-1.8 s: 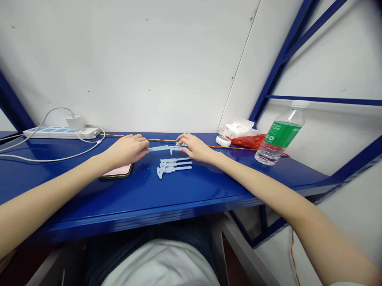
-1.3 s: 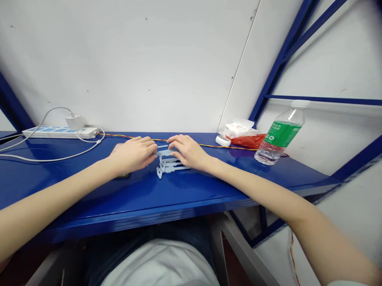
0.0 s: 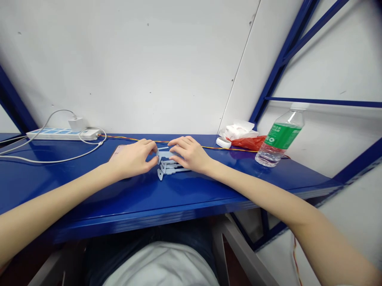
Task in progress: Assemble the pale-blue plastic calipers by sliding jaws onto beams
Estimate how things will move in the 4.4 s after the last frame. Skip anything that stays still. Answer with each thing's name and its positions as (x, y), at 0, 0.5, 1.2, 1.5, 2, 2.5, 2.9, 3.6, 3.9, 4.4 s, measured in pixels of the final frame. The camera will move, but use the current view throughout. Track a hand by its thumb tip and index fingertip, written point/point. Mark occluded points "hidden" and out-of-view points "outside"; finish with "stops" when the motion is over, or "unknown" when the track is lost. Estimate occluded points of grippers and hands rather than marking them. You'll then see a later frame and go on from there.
pale-blue caliper beam: (167, 154) (168, 158) (172, 152) (175, 160) stops
pale-blue caliper beam: (161, 149) (161, 149) (161, 149) (161, 149) (154, 150) (156, 156) (153, 159) (154, 157) (154, 150) (157, 146)
left hand: (157, 156)/(155, 155) (154, 160)/(151, 159) (154, 157)/(155, 157) (150, 160)/(150, 158) (149, 156)/(145, 157) (146, 156)/(148, 157) (145, 159)/(143, 161) (143, 156)/(143, 158) (145, 151)/(144, 151) (145, 147)/(144, 147)
right hand: (170, 157)/(171, 154) (167, 161)/(167, 158) (172, 153)/(172, 152) (174, 156)/(173, 157) (181, 150)/(180, 152) (189, 148)/(189, 151) (188, 148)/(188, 152) (186, 146)/(186, 150) (186, 144)/(184, 146) (185, 142)/(183, 144)

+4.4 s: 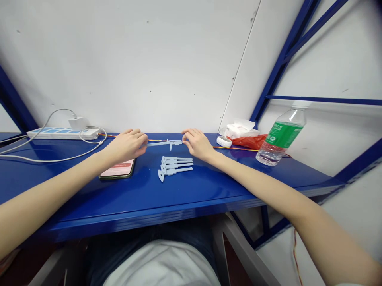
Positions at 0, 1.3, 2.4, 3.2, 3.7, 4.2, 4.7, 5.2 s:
pale-blue caliper beam: (157, 144) (164, 145) (166, 151) (173, 153) (174, 158) (175, 158) (171, 151) (162, 145)
pale-blue caliper sliding jaw: (176, 143) (173, 146) (168, 152) (169, 153) (170, 159) (171, 159) (170, 152) (182, 148)
left hand: (145, 146)/(144, 145) (153, 150)/(150, 147) (150, 154)/(154, 154) (158, 159)/(156, 161) (155, 159)/(152, 164) (158, 159)/(154, 163) (162, 151)/(154, 158) (153, 146)/(147, 151)
right hand: (186, 140)/(183, 143) (176, 148)/(177, 146) (170, 153)/(171, 152) (173, 155)/(175, 153) (174, 162)/(176, 159) (172, 165)/(173, 163) (172, 154)/(173, 152) (184, 150)/(183, 149)

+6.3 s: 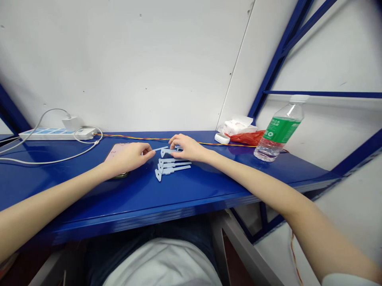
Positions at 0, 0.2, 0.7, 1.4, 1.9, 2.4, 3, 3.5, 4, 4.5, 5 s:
pale-blue caliper beam: (174, 152) (170, 148) (168, 150) (157, 150) (157, 150) hidden hidden hidden hidden hidden hidden
pale-blue caliper sliding jaw: (170, 152) (167, 148) (169, 150) (183, 149) hidden hidden hidden hidden hidden hidden hidden
pale-blue caliper beam: (174, 160) (174, 160) (174, 160) (174, 160) (173, 157) (165, 150) (154, 149) hidden hidden hidden hidden
pale-blue caliper sliding jaw: (168, 160) (168, 160) (168, 160) (168, 160) (169, 157) (168, 150) (180, 152) hidden hidden hidden hidden
pale-blue caliper beam: (175, 164) (175, 164) (175, 164) (175, 164) (175, 164) (175, 164) (175, 164) (173, 160) (159, 143) (154, 150) hidden
pale-blue caliper sliding jaw: (168, 165) (168, 165) (168, 165) (168, 165) (168, 165) (168, 165) (168, 165) (169, 160) (175, 146) (180, 152) hidden
pale-blue caliper beam: (174, 168) (174, 168) (174, 168) (174, 168) (174, 168) (174, 168) (174, 168) (174, 168) (174, 168) (174, 168) (169, 160)
pale-blue caliper sliding jaw: (167, 171) (167, 171) (167, 171) (167, 171) (167, 171) (167, 171) (167, 171) (167, 171) (167, 171) (167, 171) (168, 161)
left hand: (155, 151)/(149, 158) (158, 149)/(152, 157) (160, 149)/(150, 156) (142, 143)/(135, 150) (154, 153)/(144, 160) (158, 150)/(152, 157) (140, 146)/(132, 152) (154, 153)/(146, 161) (151, 146)/(144, 152) (140, 147)/(132, 153) (160, 159)/(149, 167)
right hand: (172, 153)/(172, 152) (169, 150)/(170, 148) (165, 151)/(168, 149) (180, 148)/(180, 146) (168, 159)/(170, 159) (169, 152)/(170, 151) (172, 158)/(171, 155) (170, 161)/(171, 161) (176, 150)/(177, 148) (175, 160)/(175, 156) (169, 164)/(169, 162)

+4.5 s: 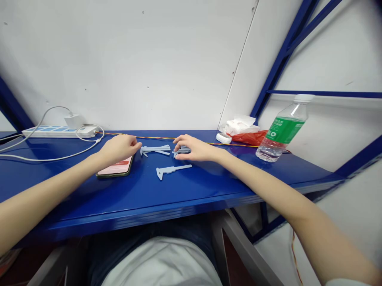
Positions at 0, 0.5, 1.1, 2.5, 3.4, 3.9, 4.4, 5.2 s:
pale-blue caliper beam: (175, 168) (171, 159) (157, 145) (157, 165) (155, 170) (152, 171) (161, 185) (160, 168)
pale-blue caliper sliding jaw: (168, 170) (170, 160) (182, 145) (183, 148) (184, 148) (183, 148) (183, 148) hidden
left hand: (142, 145)/(134, 151) (161, 158)/(151, 166) (148, 146)/(138, 151) (147, 162)/(146, 167) (153, 167)/(149, 171) (144, 172)/(138, 175) (153, 184)/(148, 187) (150, 164)/(149, 168)
right hand: (176, 159)/(176, 155) (170, 163)/(171, 161) (184, 148)/(185, 146) (181, 154)/(180, 150) (183, 151)/(184, 148) (184, 151)/(184, 149) (182, 153)/(182, 150) (171, 167)/(171, 168)

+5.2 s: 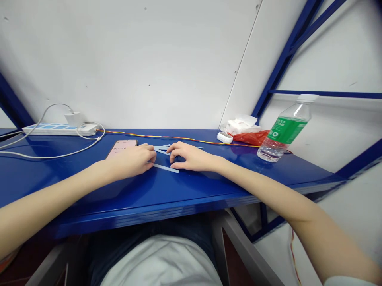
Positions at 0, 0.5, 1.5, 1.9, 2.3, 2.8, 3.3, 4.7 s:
pale-blue caliper beam: (161, 167) (160, 166) (163, 158) (166, 155) (165, 153) (168, 166) (166, 158) (157, 143)
pale-blue caliper sliding jaw: hidden hidden hidden hidden hidden (184, 146) (184, 146) (177, 143)
left hand: (151, 163)/(149, 167) (151, 165)/(148, 168) (158, 160)/(152, 164) (161, 159)/(155, 162) (159, 154)/(154, 159) (163, 164)/(162, 168) (159, 157)/(152, 162) (149, 146)/(144, 147)
right hand: (171, 166)/(172, 167) (174, 166)/(177, 167) (178, 158)/(179, 158) (168, 159)/(172, 158) (171, 157)/(172, 153) (182, 140)/(184, 142) (183, 142)/(185, 144) (186, 141)/(185, 143)

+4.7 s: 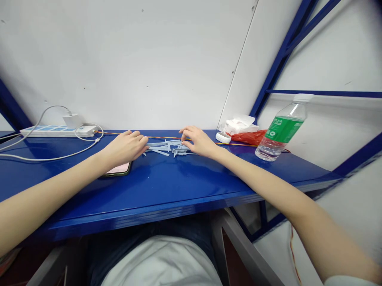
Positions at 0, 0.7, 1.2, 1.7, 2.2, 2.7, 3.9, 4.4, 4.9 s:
pale-blue caliper beam: (156, 144) (155, 141) (155, 140) (160, 148) (161, 141) (166, 148) (164, 144) (173, 152) (175, 158)
pale-blue caliper sliding jaw: (175, 143) (174, 141) (173, 139) (168, 148) (172, 142) (167, 148) (170, 145) (170, 153) (171, 158)
left hand: (148, 147)/(142, 148) (146, 144)/(141, 145) (145, 143)/(140, 145) (154, 149)/(147, 150) (149, 147)/(145, 140) (157, 151)/(155, 148) (149, 148)/(148, 152) (153, 158)/(154, 159) (158, 176)/(157, 167)
right hand: (184, 142)/(183, 144) (183, 140)/(182, 142) (183, 139)/(184, 141) (174, 150)/(175, 146) (176, 144)/(178, 142) (172, 150)/(173, 148) (173, 147)/(176, 146) (174, 155)/(175, 152) (175, 158)/(177, 158)

